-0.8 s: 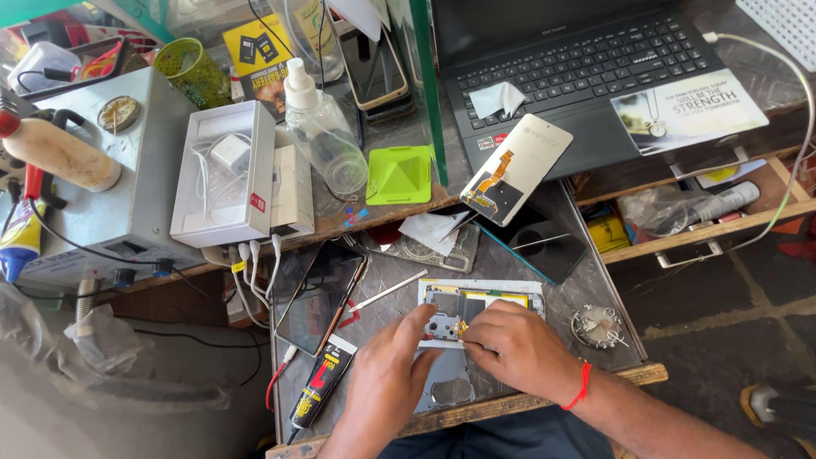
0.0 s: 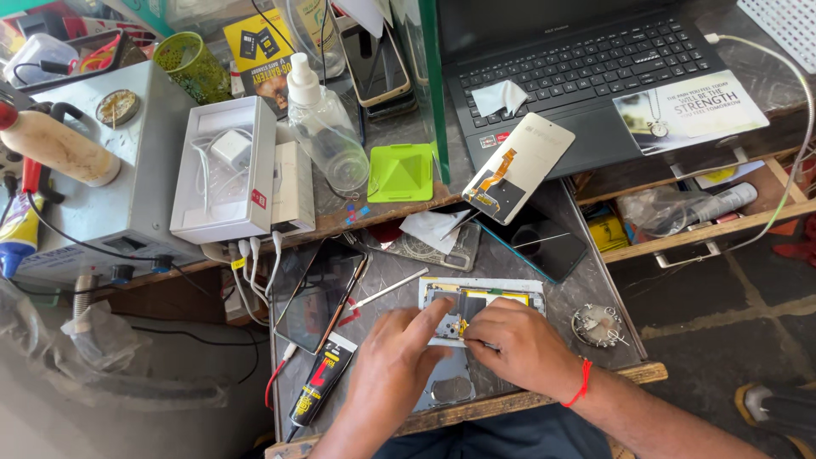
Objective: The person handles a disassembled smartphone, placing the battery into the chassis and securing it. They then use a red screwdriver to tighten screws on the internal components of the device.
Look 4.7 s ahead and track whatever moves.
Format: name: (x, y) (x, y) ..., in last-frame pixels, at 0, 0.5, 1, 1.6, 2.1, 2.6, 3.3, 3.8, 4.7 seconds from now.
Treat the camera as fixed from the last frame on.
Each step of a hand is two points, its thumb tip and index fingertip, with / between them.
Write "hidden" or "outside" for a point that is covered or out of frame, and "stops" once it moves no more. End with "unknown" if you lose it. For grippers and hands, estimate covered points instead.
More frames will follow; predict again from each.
red screwdriver: hidden hidden hidden (422, 347) (424, 351) (423, 354) (441, 355) (445, 357) (406, 344)
left hand: (435, 343)/(443, 302) (439, 342)/(442, 303) (434, 342)/(444, 305) (434, 349)/(412, 322) (438, 352)/(412, 334) (437, 355)/(409, 339) (458, 353)/(433, 345) (459, 353)/(436, 347) (431, 339)/(400, 322)

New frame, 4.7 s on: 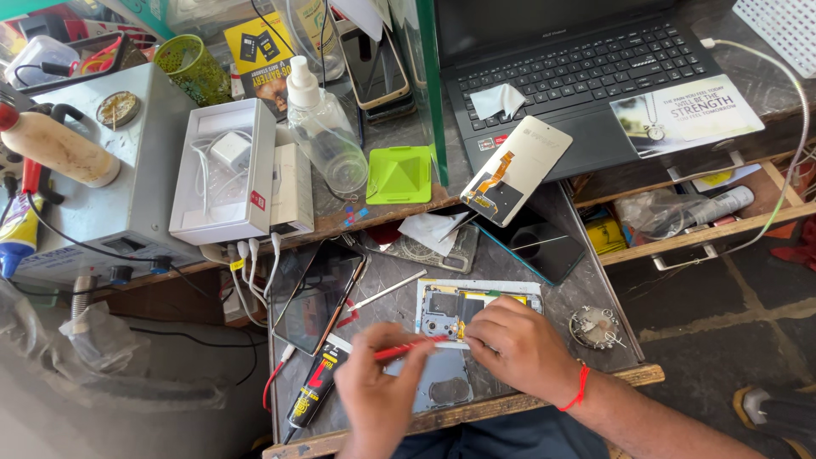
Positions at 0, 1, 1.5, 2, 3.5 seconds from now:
red screwdriver: (405, 348) (414, 339) (418, 347) (421, 350) (394, 323)
left hand: (430, 343)/(399, 326) (428, 341)/(401, 324) (431, 348)/(404, 338) (436, 351)/(408, 342) (410, 321)/(388, 310)

